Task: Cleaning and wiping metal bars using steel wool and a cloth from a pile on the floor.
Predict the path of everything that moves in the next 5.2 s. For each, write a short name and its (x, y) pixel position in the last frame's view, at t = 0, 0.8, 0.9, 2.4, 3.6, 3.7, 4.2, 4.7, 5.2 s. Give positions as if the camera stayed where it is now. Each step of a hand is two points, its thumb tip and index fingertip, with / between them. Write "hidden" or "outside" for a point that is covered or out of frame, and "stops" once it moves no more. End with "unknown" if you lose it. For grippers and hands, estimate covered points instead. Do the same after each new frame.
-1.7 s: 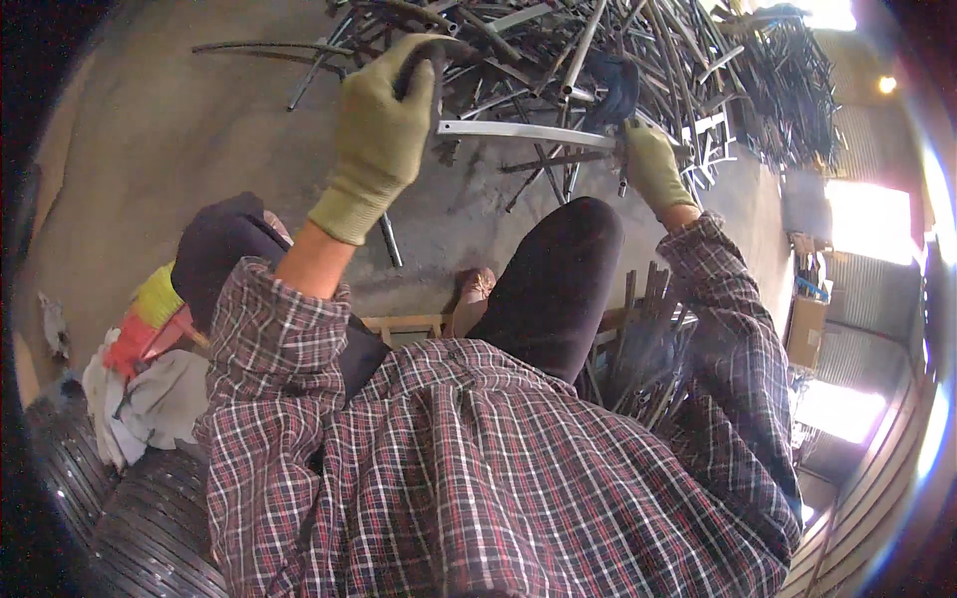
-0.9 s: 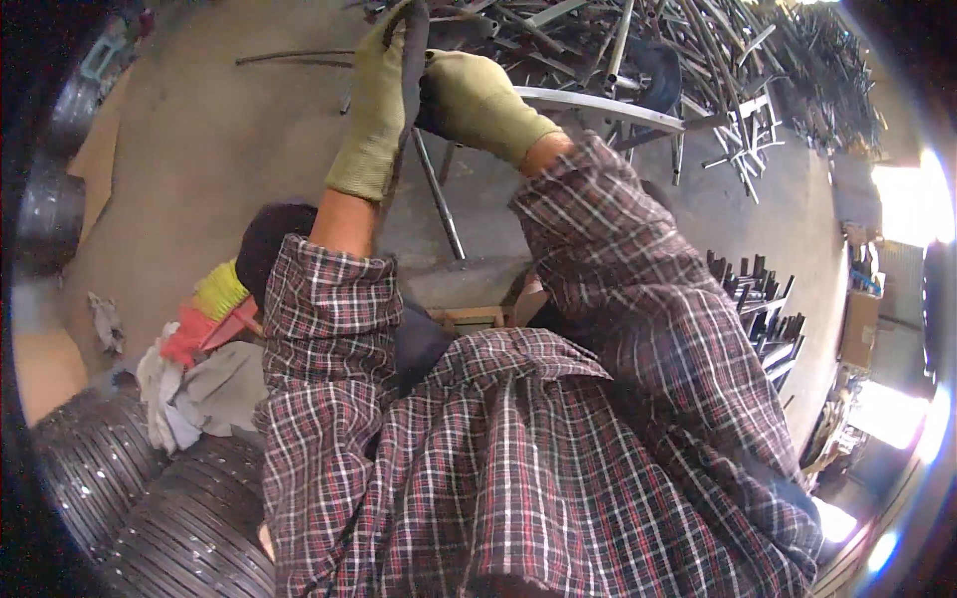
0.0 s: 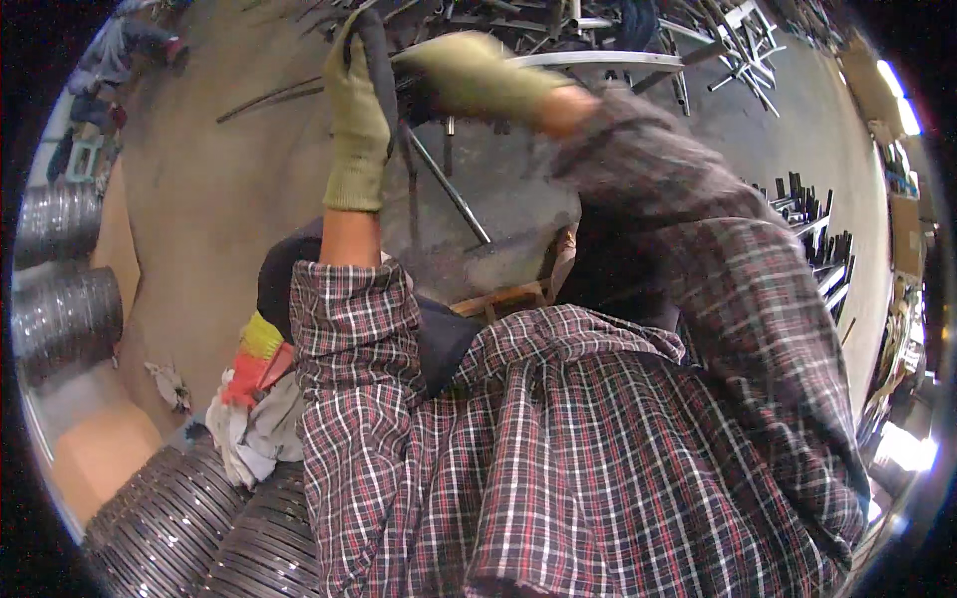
metal frame with silver crossbar: (561, 58) (519, 65) (525, 64) (524, 62) (515, 59) (528, 60) (543, 53) (534, 51) (545, 53)
steel wool pad: hidden (559, 68) (588, 68) hidden hidden hidden (638, 52) (628, 42) (622, 56)
left hand: (350, 39)/(367, 21) (365, 28)/(391, 35) (365, 28)/(393, 33) (346, 39)/(358, 28) (342, 46)/(357, 40) (346, 42)/(371, 38) (349, 31)/(367, 21) (335, 41)/(358, 28) (341, 74)/(345, 61)
right hand: (422, 95)/(406, 75) (536, 66)/(530, 31) (560, 64)/(557, 30) (561, 75)/(541, 54) (578, 58)/(567, 43) (612, 54)/(600, 31) (627, 51)/(613, 30) (623, 52)/(614, 33) (517, 73)/(507, 62)

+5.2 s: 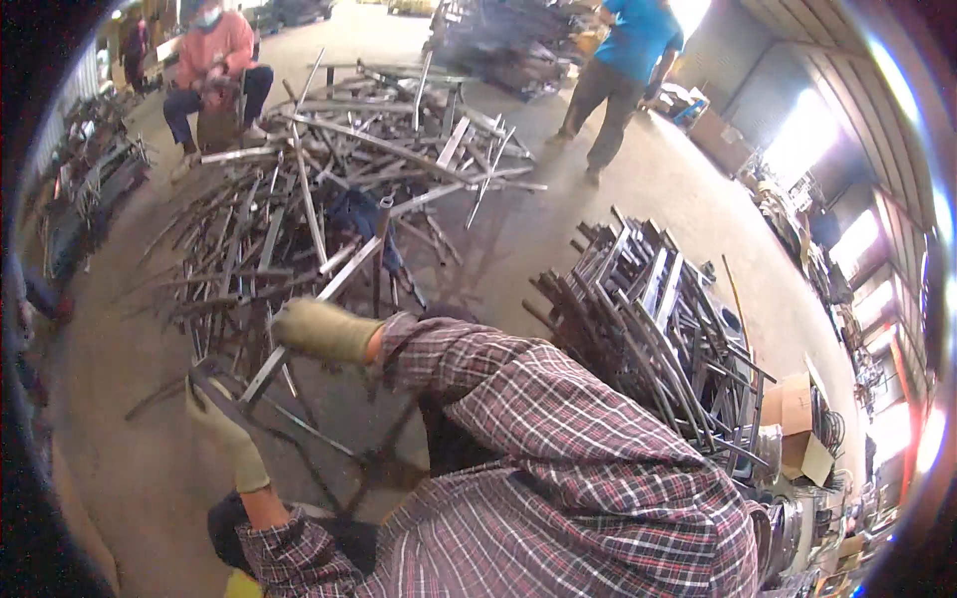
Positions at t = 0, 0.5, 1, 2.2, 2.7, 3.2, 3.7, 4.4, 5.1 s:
metal frame with silver crossbar: (317, 302) (313, 315) (294, 309) (295, 328) (303, 338) (295, 350) (310, 336) (301, 323) (304, 328)
steel wool pad: (369, 269) (371, 282) (374, 294) (344, 266) (354, 276) (352, 290) (335, 325) (292, 399) (284, 428)
left hand: (197, 376)/(196, 362) (199, 380)/(201, 365) (191, 358)/(187, 344) (215, 384)/(227, 385) (232, 401)/(239, 394) (228, 394)/(238, 390) (234, 376)/(249, 379) (231, 380)/(227, 365) (239, 388)/(244, 376)
right hand: (305, 329)/(296, 324) (263, 380)/(259, 374) (392, 276)/(374, 271) (355, 258)/(337, 255) (375, 257)/(343, 258) (370, 273)/(341, 276) (347, 302)/(319, 313) (300, 393)/(284, 393) (277, 425)/(269, 421)

